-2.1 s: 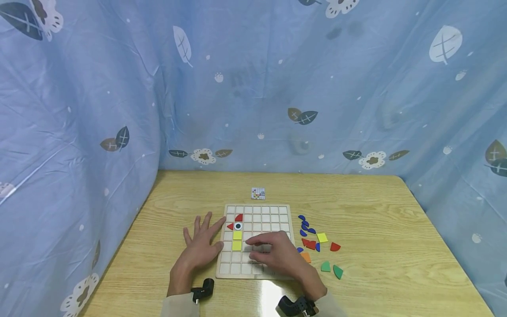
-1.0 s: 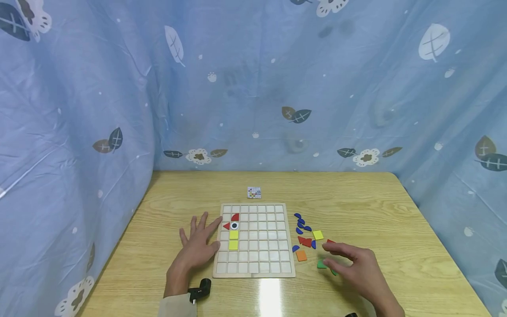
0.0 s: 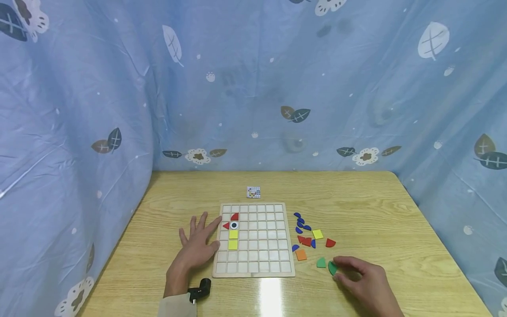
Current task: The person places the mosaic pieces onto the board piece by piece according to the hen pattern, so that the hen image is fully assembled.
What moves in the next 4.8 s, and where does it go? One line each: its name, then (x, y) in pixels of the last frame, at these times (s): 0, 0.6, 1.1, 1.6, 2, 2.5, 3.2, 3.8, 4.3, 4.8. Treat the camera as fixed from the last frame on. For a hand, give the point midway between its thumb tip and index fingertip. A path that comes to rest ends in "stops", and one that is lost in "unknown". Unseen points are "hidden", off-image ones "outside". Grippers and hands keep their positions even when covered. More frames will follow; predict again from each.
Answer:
green quarter-circle piece: (333, 269) (333, 267) (331, 266) (303, 247) (275, 244) (248, 246) (233, 255) stops
right hand: (335, 269) (332, 269) (333, 266) (305, 250) (278, 246) (251, 247) (231, 258) (230, 263) (231, 261) (234, 258)

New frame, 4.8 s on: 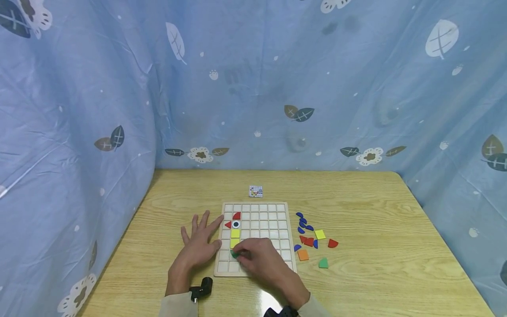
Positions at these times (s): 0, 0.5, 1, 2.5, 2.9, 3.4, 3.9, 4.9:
yellow square piece: (320, 234) (320, 234) (320, 234) (319, 235) (319, 233) (307, 233) (282, 237) (250, 252)
right hand: (236, 257) (284, 241) (319, 227) (324, 236) (324, 234) (311, 235) (286, 238) (251, 252)

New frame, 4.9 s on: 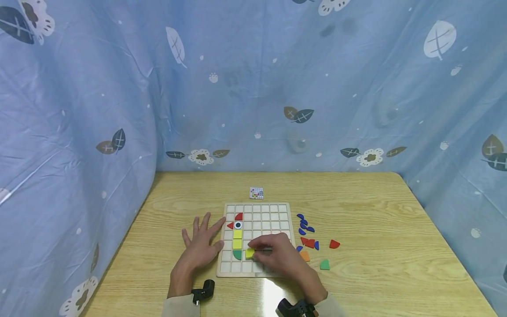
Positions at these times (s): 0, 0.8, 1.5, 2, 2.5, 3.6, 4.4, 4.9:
green quarter-circle piece: (325, 265) (325, 265) (325, 265) (325, 265) (325, 265) (330, 259) (313, 254) (285, 249)
right hand: (252, 254) (247, 256) (291, 255) (328, 256) (332, 265) (333, 260) (315, 254) (283, 251)

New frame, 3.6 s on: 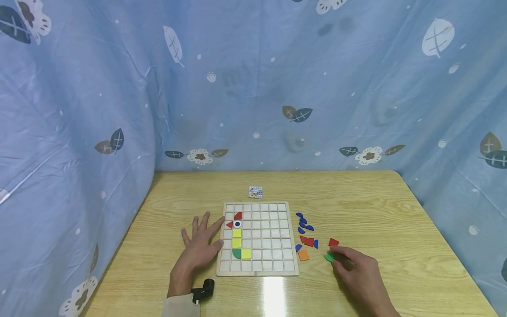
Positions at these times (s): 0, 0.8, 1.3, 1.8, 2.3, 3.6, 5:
green quarter-circle piece: (330, 257) (312, 253) (284, 247) (266, 249) (257, 254) stops
right hand: (332, 258) (314, 253) (282, 250) (263, 251) (254, 255) (290, 248) (306, 240)

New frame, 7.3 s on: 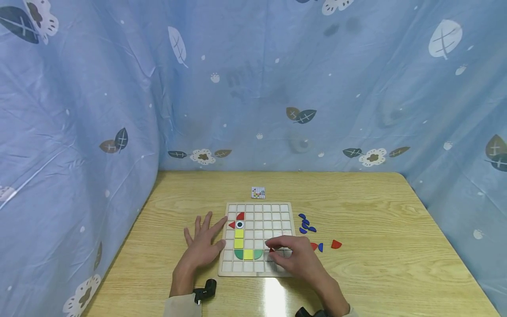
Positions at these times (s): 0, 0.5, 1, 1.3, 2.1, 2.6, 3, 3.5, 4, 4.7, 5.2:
red triangle piece: (272, 250) (251, 262) (248, 265) stops
red quarter-circle piece: (336, 245) (336, 245) (336, 245) (336, 245) (336, 245) (336, 245) (336, 245) (336, 245) (338, 252) (337, 251) (318, 240)
right hand: (270, 252) (246, 265) (242, 270) (243, 273) (268, 269) (324, 258) (343, 246) (336, 244) (341, 252) (341, 252) (322, 242)

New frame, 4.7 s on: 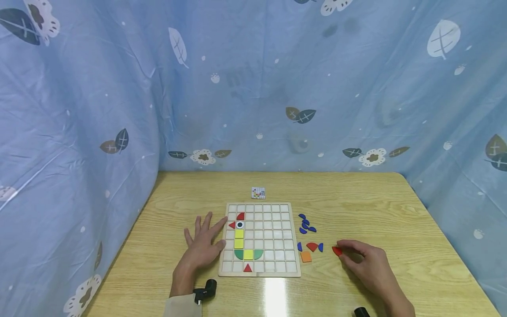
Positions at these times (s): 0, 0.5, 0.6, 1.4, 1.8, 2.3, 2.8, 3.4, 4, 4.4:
red quarter-circle piece: (337, 251) (318, 240) (309, 238) (269, 235) (254, 240) (249, 243) stops
right hand: (341, 252) (322, 242) (314, 239) (271, 236) (256, 242) (249, 244) (248, 243) (282, 250) (320, 257) (320, 261)

